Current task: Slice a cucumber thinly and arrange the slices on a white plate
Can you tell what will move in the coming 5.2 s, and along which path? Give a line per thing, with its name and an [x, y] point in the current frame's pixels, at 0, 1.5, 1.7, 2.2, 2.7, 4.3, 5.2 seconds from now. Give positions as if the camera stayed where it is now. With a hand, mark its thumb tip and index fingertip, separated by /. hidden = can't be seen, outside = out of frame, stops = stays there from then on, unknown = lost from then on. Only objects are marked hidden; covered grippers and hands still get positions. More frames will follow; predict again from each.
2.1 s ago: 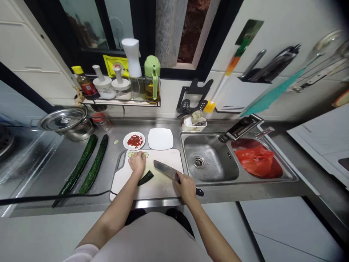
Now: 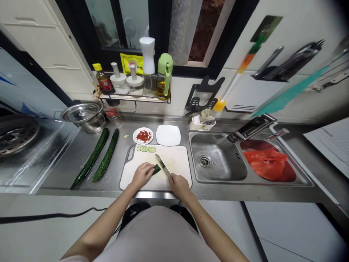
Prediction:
right hand: [171, 176]/[171, 179] [170, 178]/[169, 179] [171, 180]/[170, 180] [175, 186]/[173, 186] [172, 182]/[171, 182] [167, 175]/[165, 175] [168, 176]/[166, 177]

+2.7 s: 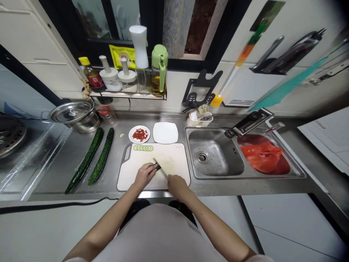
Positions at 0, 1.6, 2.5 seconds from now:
right hand: [170, 181]/[169, 181] [166, 174]/[163, 174] [166, 175]/[165, 176]

